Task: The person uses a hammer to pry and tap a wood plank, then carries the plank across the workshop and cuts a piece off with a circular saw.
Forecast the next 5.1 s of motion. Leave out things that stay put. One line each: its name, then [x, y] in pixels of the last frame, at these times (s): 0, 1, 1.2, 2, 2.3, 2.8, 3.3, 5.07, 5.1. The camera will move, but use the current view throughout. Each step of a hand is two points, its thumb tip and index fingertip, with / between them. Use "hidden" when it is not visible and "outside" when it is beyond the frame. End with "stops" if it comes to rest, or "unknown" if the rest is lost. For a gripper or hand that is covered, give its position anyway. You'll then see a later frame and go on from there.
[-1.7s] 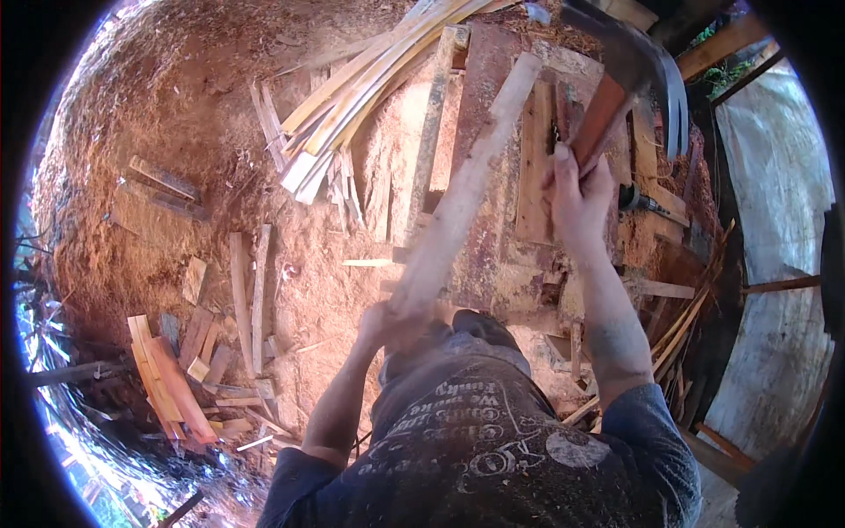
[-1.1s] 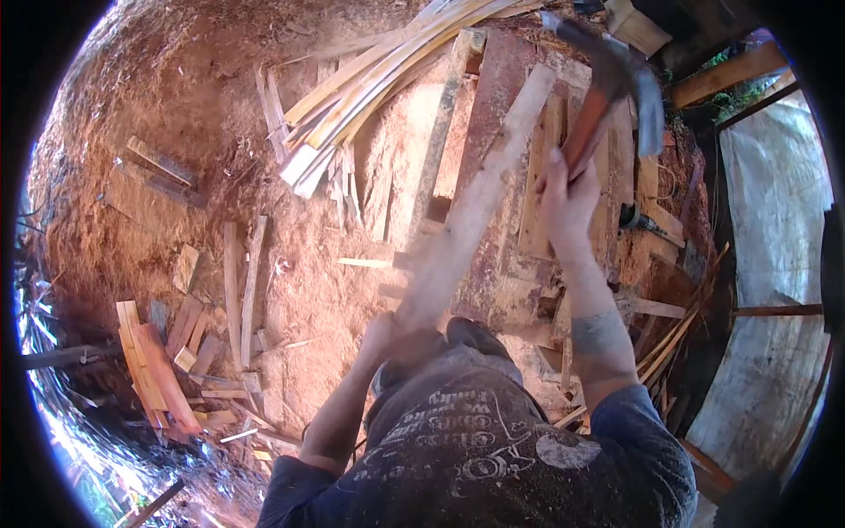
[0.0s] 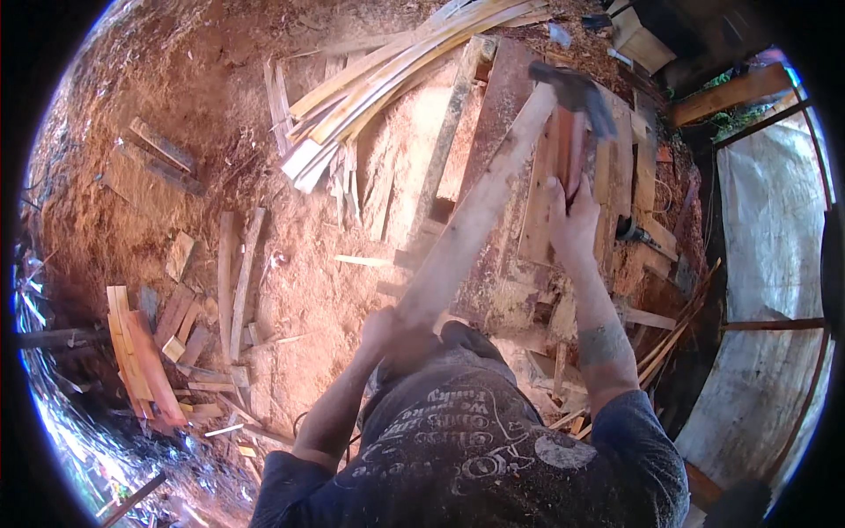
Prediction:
long weathered wood plank: [473, 214] [477, 213] [479, 212] [487, 207] [492, 205] [486, 206] [494, 207] [521, 192] [522, 196]
claw hammer with reddish handle: [569, 143] [528, 163] [552, 172] [568, 141] [585, 146] [607, 142] [543, 157] [545, 306] [545, 306]
left hand: [419, 323]/[391, 321] [413, 324]/[396, 325] [419, 323]/[393, 321] [425, 322]/[401, 316] [438, 328]/[410, 320] [428, 329]/[403, 322] [442, 331]/[419, 319] [483, 291]/[486, 301] [477, 274]/[481, 286]
right hand: [549, 184]/[559, 183] [522, 195]/[536, 201] [539, 193]/[547, 192] [554, 159]/[566, 168] [564, 160]/[570, 164] [572, 150]/[582, 153] [538, 179]/[550, 185] [509, 289]/[496, 295] [510, 290]/[498, 297]

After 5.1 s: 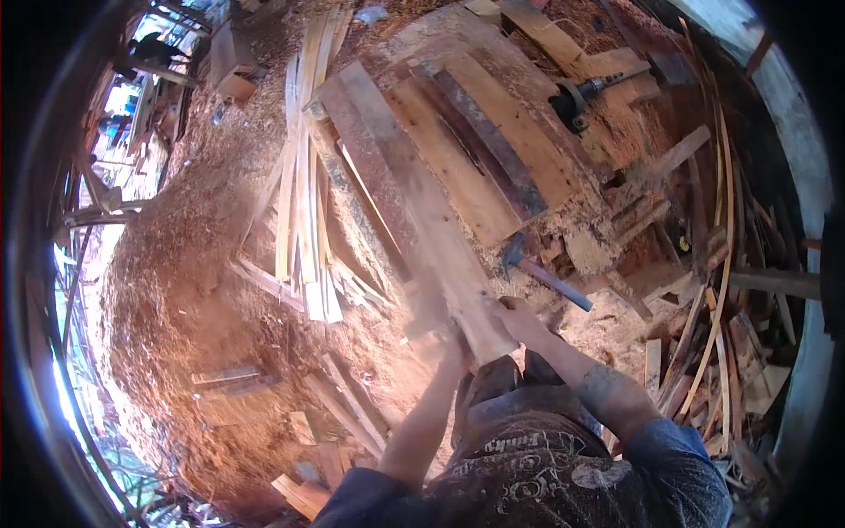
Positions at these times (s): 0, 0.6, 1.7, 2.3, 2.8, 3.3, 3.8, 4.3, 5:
long weathered wood plank: [426, 214] [438, 200] [428, 167] [428, 164] [431, 169] [428, 168] [435, 169] [423, 155] [423, 150]
left hand: [456, 310]/[476, 308] [465, 241]/[455, 245] [434, 166]/[428, 196] [442, 180]/[439, 206] [439, 181]/[439, 204] [435, 180]/[434, 208] [441, 177]/[441, 205] [429, 159]/[427, 186] [433, 163]/[427, 193]
right hand: [485, 305]/[492, 308] [502, 299]/[516, 310] [545, 306]/[551, 294] [533, 279]/[540, 260] [556, 307]/[554, 304] [579, 319]/[579, 320] [582, 344]/[583, 346] [579, 351]/[579, 353] [573, 352]/[574, 356]

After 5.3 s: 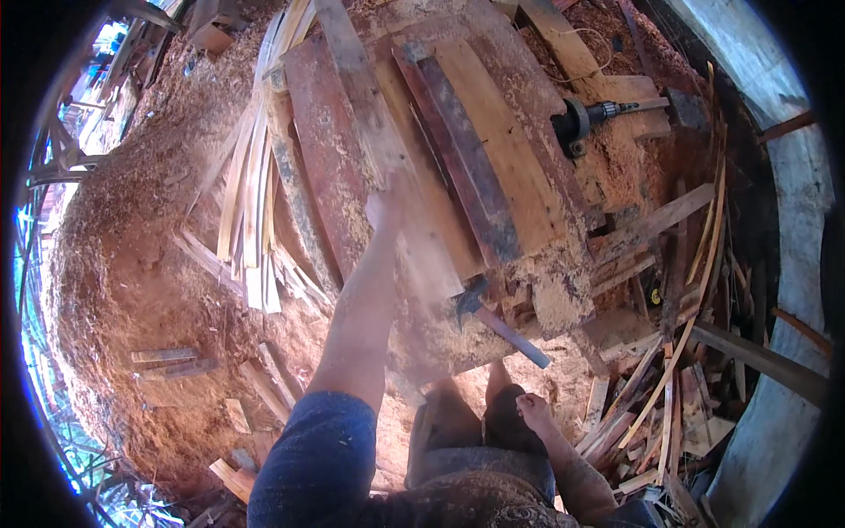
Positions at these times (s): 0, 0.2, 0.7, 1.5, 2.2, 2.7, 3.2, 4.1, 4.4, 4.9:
long weathered wood plank: [385, 149] [391, 159] [386, 151] [389, 151] [373, 172] [341, 306] [326, 354] [300, 444] [319, 428] [329, 434]
left hand: [396, 170]/[382, 201] [398, 169]/[382, 195] [393, 165]/[382, 195] [395, 170]/[384, 194] [374, 190]/[360, 215] [338, 381]/[343, 390] [335, 432]/[334, 436] [297, 489]/[289, 484] [309, 494]/[297, 488] [275, 469]/[261, 464]
right hand: [519, 398]/[518, 403] [524, 400]/[524, 406] [525, 407]/[525, 411] [535, 414]/[533, 420] [552, 391]/[552, 392] [552, 364]/[553, 365] [489, 356]/[498, 348] [332, 363]/[328, 345] [332, 356]/[309, 339] [350, 441]/[354, 413]

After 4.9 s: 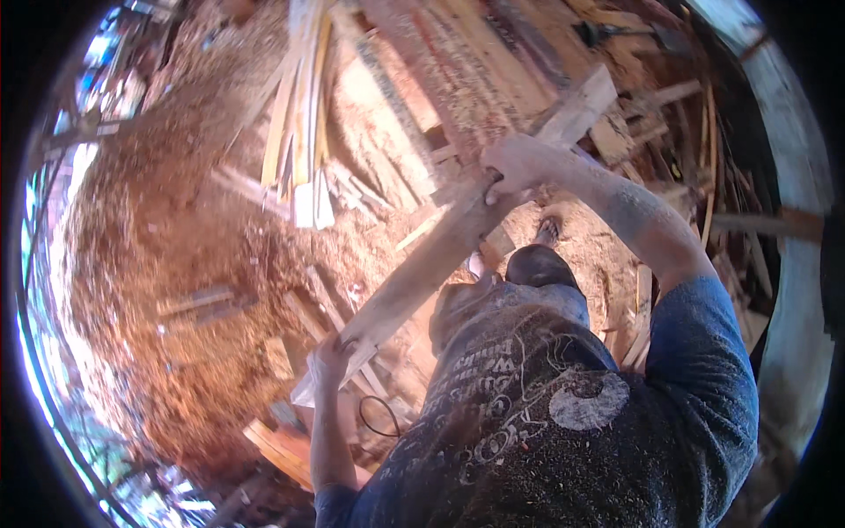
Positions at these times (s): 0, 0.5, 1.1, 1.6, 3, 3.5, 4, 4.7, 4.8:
long weathered wood plank: [452, 238] [549, 291] [566, 351] [569, 352] [514, 492] [494, 527] outside outside outside
left hand: [356, 345]/[337, 344] [437, 246]/[420, 237] [560, 305]/[534, 273] [590, 323]/[576, 286] [553, 477]/[568, 455] [522, 525]/[538, 512] outside outside outside
right hand: [495, 205]/[494, 178] [613, 301]/[626, 298] [604, 393]/[603, 397] [578, 421]/[571, 429] [501, 509]/[485, 506] outside outside outside outside

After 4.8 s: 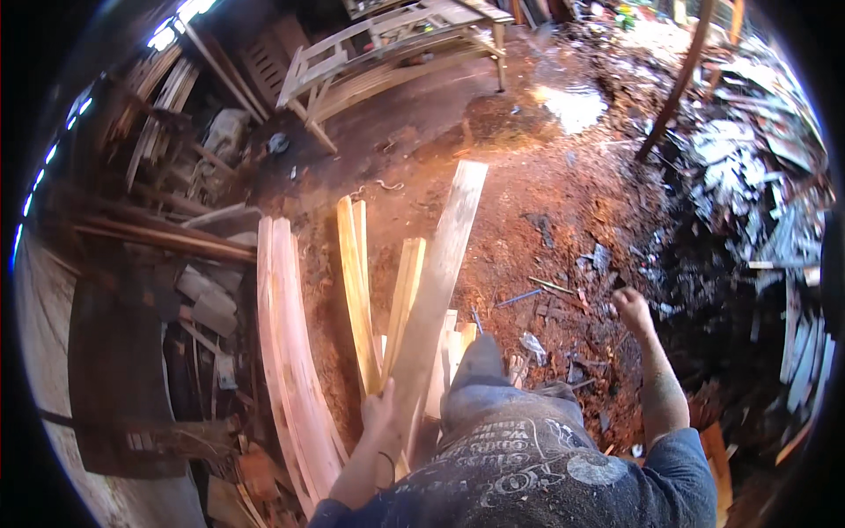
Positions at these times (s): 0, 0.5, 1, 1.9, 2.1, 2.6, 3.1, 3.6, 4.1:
long weathered wood plank: [429, 314] [391, 212] [350, 177] [286, 192] [265, 188] [234, 160] [224, 163] [214, 153] [218, 140]
left hand: [391, 379]/[386, 398] [375, 262]/[374, 288] [346, 204]/[355, 227] [297, 197]/[310, 209] [269, 194]/[278, 205] [227, 166]/[232, 174] [214, 172]/[217, 180] [202, 162]/[202, 169] [204, 148]/[204, 155]
right hand: [618, 293]/[618, 294] [538, 211]/[543, 213] [524, 153]/[528, 156] [336, 128]/[340, 129] [303, 126]/[307, 128] [250, 126]/[252, 129] [243, 125]/[247, 126] [240, 131]/[244, 133] [256, 145]/[257, 147]

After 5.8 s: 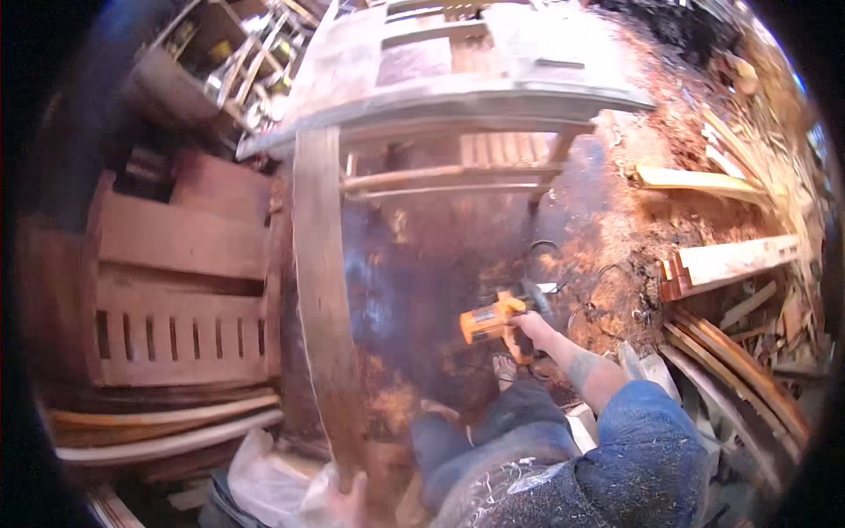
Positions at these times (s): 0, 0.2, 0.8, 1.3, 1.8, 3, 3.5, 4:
long weathered wood plank: [327, 330] [401, 202] [587, 74] [613, 95] [613, 105] [632, 114] [628, 110] [627, 95]
orange circular saw: [506, 321] [580, 309] [645, 338] [661, 306] [685, 286] [675, 238] [661, 243] [657, 247]
left hand: [364, 474]/[352, 469] [354, 353]/[321, 365] [569, 82]/[553, 84] [598, 99]/[585, 82] [589, 110]/[584, 95] [601, 104]/[616, 77] [601, 102]/[614, 81] [592, 77]/[614, 59]
right hand: [504, 322]/[504, 322] [579, 311]/[578, 312] [662, 339]/[658, 343] [676, 317]/[671, 315] [700, 291]/[696, 290] [686, 247]/[682, 251] [672, 249]/[669, 253] [667, 257]/[664, 261]

